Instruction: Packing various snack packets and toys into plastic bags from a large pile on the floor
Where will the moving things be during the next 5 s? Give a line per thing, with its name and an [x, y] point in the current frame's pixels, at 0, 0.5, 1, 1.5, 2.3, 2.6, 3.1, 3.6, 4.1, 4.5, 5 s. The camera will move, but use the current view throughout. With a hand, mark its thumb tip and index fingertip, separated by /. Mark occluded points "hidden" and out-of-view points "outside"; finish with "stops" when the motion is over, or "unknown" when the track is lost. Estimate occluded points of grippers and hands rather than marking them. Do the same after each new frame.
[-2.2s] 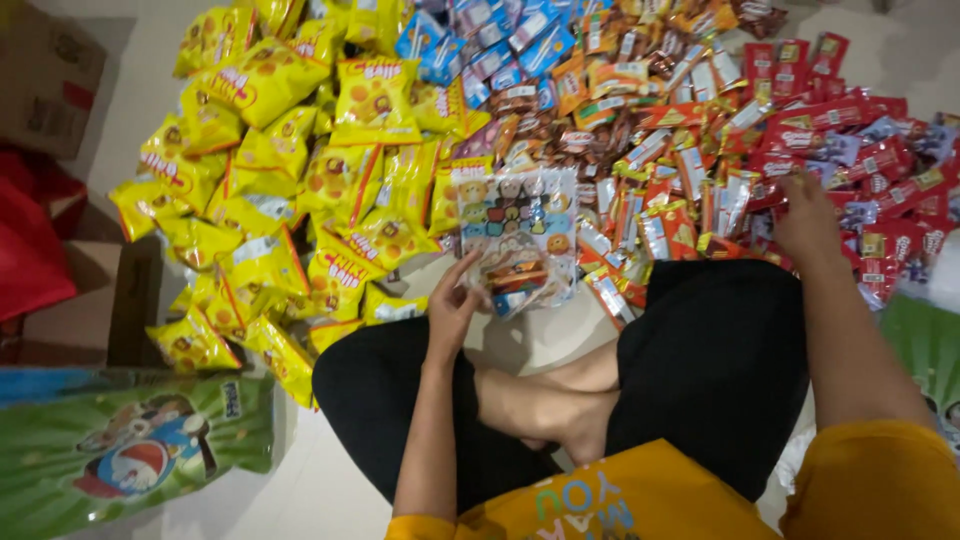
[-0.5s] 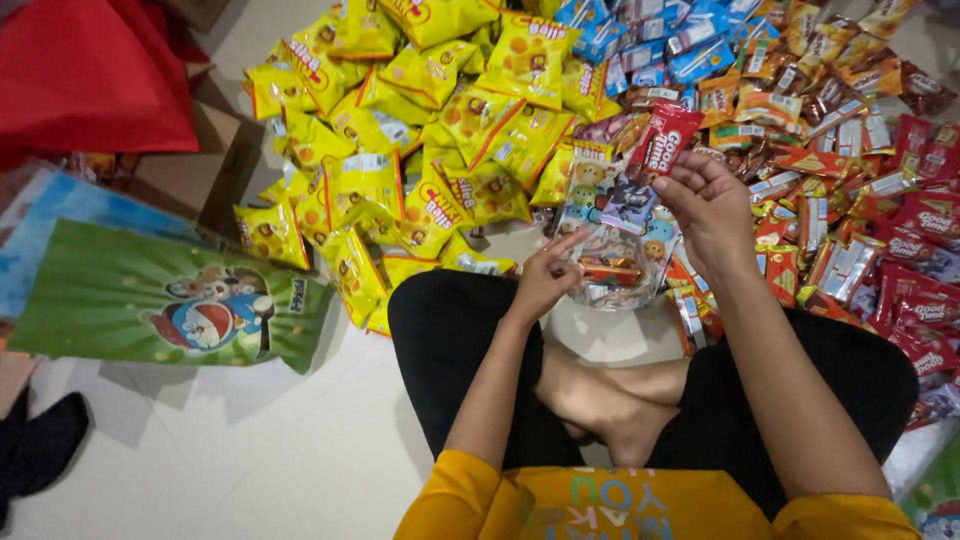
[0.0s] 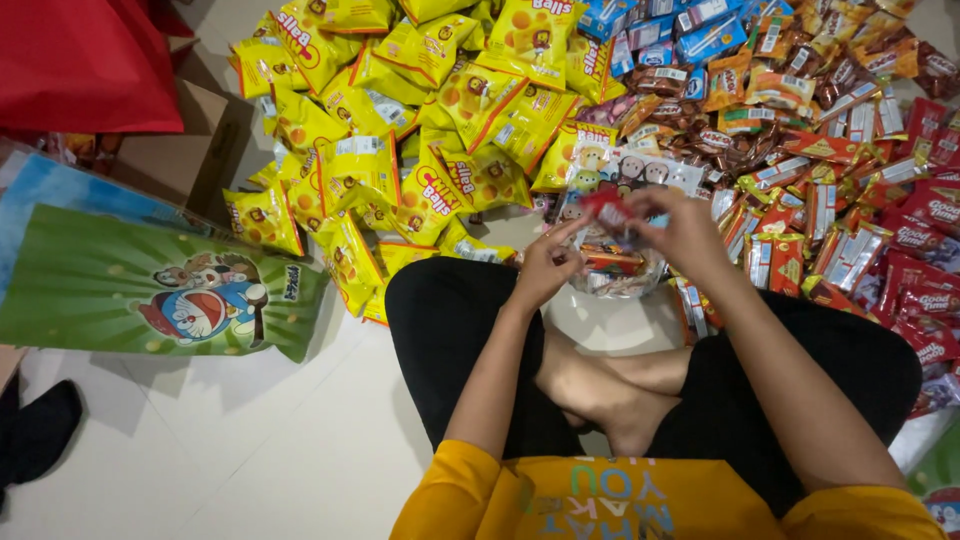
Disney Tsum Tsum plastic bag: [622, 225] [626, 218] [617, 224] [618, 218] [622, 225] [623, 223] [637, 224] stops
red Good Time cookie packet: [607, 210] [604, 253] [597, 260] stops
bunch of small pink candies: hidden hidden hidden hidden [524, 217] [535, 213] [594, 214] [620, 228] [607, 210] [609, 191] [612, 203]
left hand: [579, 265]/[585, 220] [580, 261]/[585, 218] [524, 220]/[535, 207] [538, 219]/[542, 206] [519, 211]/[511, 204] [534, 211]/[536, 196] [552, 178]/[585, 175] [583, 197]/[610, 186] [597, 213]/[603, 187] [609, 218]/[606, 171] [603, 211]/[619, 177]
right hand: [623, 230]/[628, 204] [627, 261]/[614, 248] [660, 261]/[646, 252] [672, 275]/[661, 260] stops

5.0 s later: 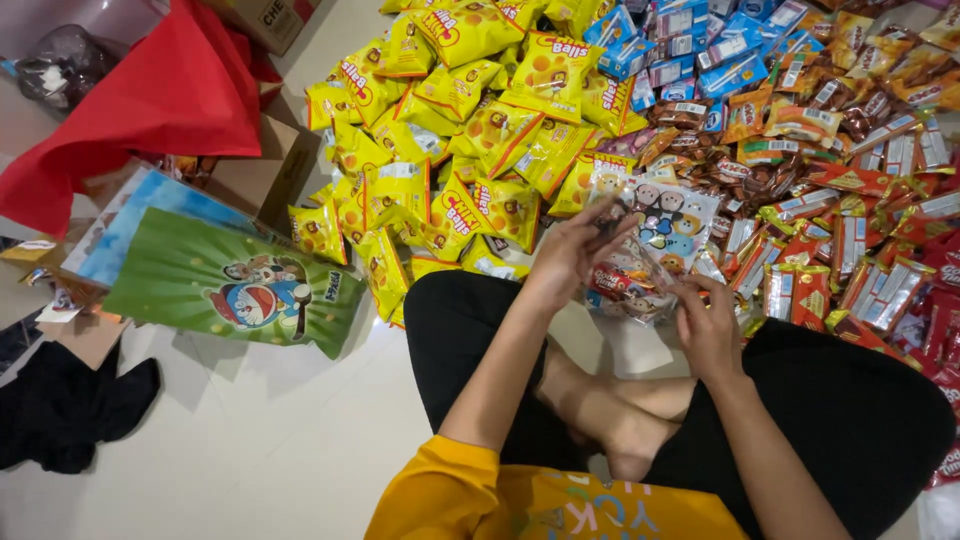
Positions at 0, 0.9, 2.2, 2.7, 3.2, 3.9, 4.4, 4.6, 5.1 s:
Disney Tsum Tsum plastic bag: [653, 247] [633, 246] [642, 258] [640, 278] [647, 244] [622, 265] [621, 180] [610, 188] [601, 150]
yellow Chiki Balls packet: [454, 222] [454, 221] [604, 183] [639, 176] [612, 255] [628, 246] [632, 104] [634, 129] hidden
left hand: [601, 229]/[618, 199] [443, 217]/[436, 190] [617, 189]/[594, 183] [625, 189]/[619, 183] [600, 259]/[590, 220] [555, 222]/[557, 230] [487, 95]/[497, 101] [496, 97]/[496, 117] [423, 14]/[432, 36]
right hand: [685, 300]/[670, 287] [681, 302]/[669, 291] [687, 305]/[674, 292] [676, 305]/[677, 296] [685, 305]/[675, 302] [724, 265]/[710, 269] [843, 102]/[814, 104] [825, 85]/[808, 93] [725, 223]/[819, 67]

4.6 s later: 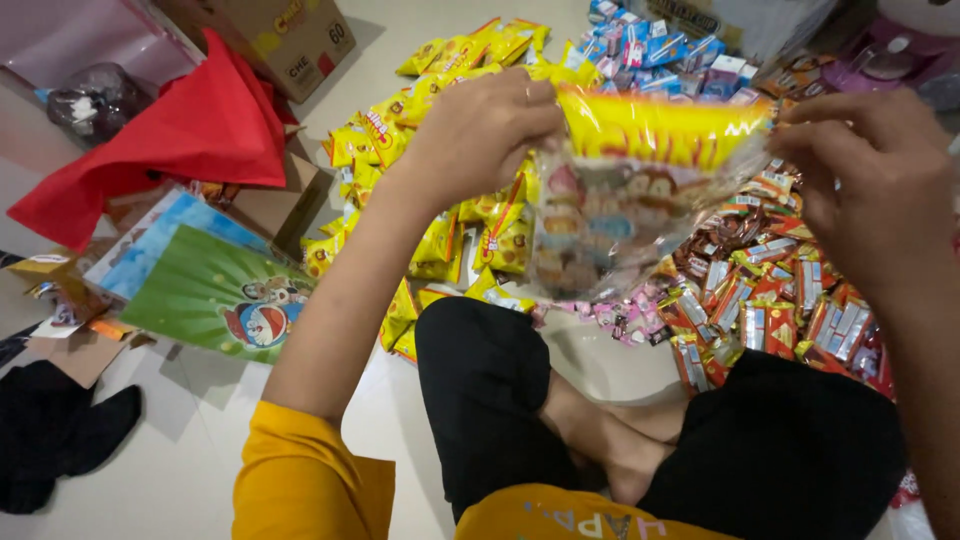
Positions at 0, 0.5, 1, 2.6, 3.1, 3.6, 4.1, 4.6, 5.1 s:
Disney Tsum Tsum plastic bag: [633, 202] [641, 165] [424, 180] [261, 318] stops
green Doraemon plastic bag: hidden hidden hidden hidden outside outside outside [649, 261] [621, 274]
left hand: [548, 129]/[546, 144] [533, 60]/[531, 75] [281, 118]/[183, 45] [410, 348]/[379, 343] [468, 311]/[448, 295] unknown
right hand: [789, 134]/[778, 138] [716, 243]/[782, 125] [440, 312]/[478, 322] unknown

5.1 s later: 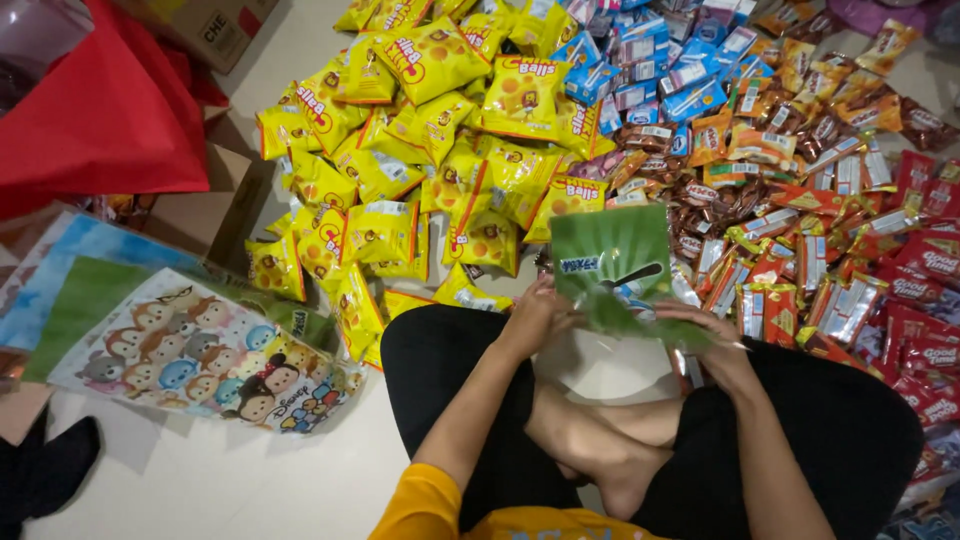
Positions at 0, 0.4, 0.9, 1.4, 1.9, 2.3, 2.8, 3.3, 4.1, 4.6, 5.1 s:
green Doraemon plastic bag: [618, 273] [631, 285] [630, 276] [645, 273] [640, 274] [623, 258] [634, 237] [629, 234] [597, 257] [586, 256] [597, 250]
small blue milk carton: hidden hidden hidden hidden hidden [655, 110] [640, 89] [604, 61] [607, 293] [605, 307] [598, 318]
left hand: [578, 322]/[579, 315] [588, 342]/[578, 280] [610, 304]/[601, 301] [576, 302]/[575, 309] [592, 313]/[601, 315] [575, 303]/[604, 285] [580, 282]/[595, 257] [574, 284]/[598, 253] [572, 321]/[599, 282] [569, 315]/[598, 274] [568, 306]/[596, 263]
right hand: [658, 343]/[659, 314] [641, 338]/[653, 322] [627, 349]/[638, 327] [643, 333]/[650, 323] [656, 338]/[653, 321] [667, 329]/[649, 293] [624, 147]/[617, 112] [610, 95]/[613, 53] [625, 300]/[614, 271] [614, 309]/[609, 296] [706, 184]/[710, 175]

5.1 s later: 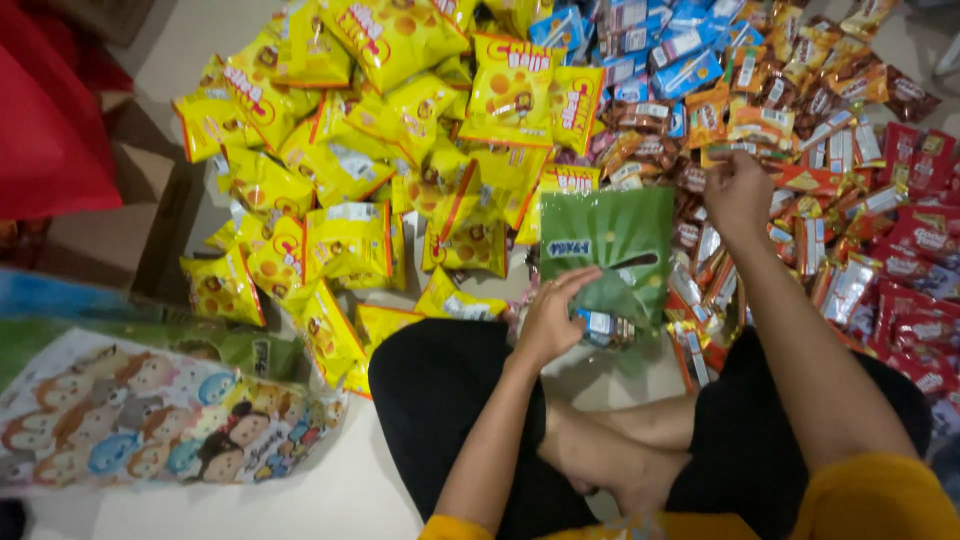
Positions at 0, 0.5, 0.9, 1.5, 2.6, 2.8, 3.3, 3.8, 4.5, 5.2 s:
brown snack packet: hidden [690, 196] [661, 218] [601, 278] [594, 297] stops
orange-red wafer packet: hidden hidden hidden hidden [764, 258] [761, 258] [756, 241] [747, 227] [608, 313] [593, 316]
right hand: [704, 173]/[707, 164] [680, 208]/[692, 198] [668, 228]/[674, 211] [615, 326]/[623, 295] [696, 295]/[735, 274] [715, 293]/[738, 277] [741, 269]/[760, 255] [733, 272]/[760, 242] [646, 329]/[630, 305] [866, 311]/[874, 296]

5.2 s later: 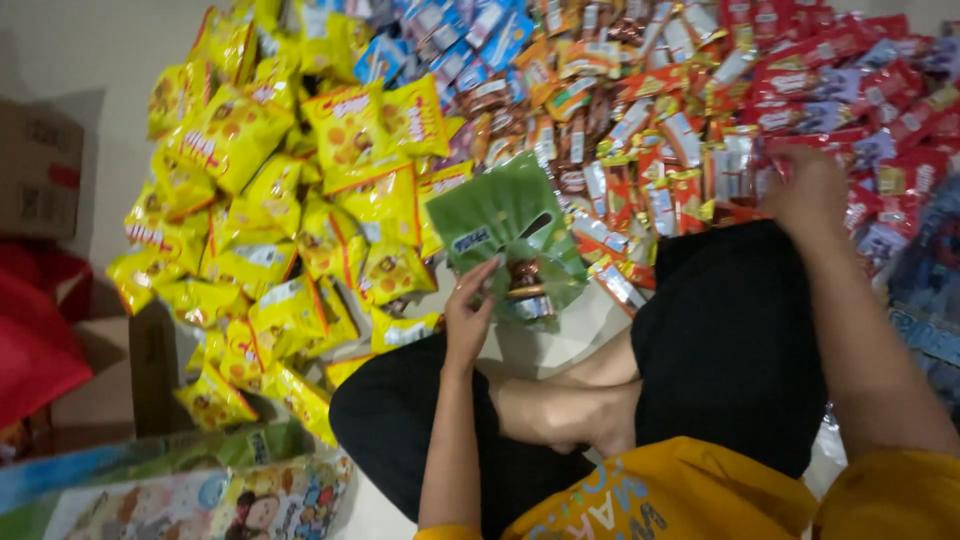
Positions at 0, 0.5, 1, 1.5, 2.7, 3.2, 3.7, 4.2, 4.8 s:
green Doraemon plastic bag: [507, 240] [519, 236] [514, 240] [507, 251] [491, 248] [476, 239] [472, 240] stops
red Good Time cookie packet: hidden [851, 212] [897, 74] [711, 95] [492, 305] stops
bunch of small pink candies: hidden hidden hidden hidden hidden hidden hidden [574, 208] [590, 181]
left hand: [490, 298]/[497, 263] [498, 290]/[505, 261] [493, 292]/[499, 263] [490, 304]/[496, 266] [481, 305]/[477, 262] [460, 296]/[451, 257] stops
right hand: [770, 173]/[772, 156] [811, 227]/[831, 231] [897, 85]/[921, 94] [725, 101]/[747, 106] [575, 215]/[553, 207] [582, 225]/[573, 194] [579, 221]/[574, 202] [571, 218]/[577, 208] [593, 184]/[582, 170]

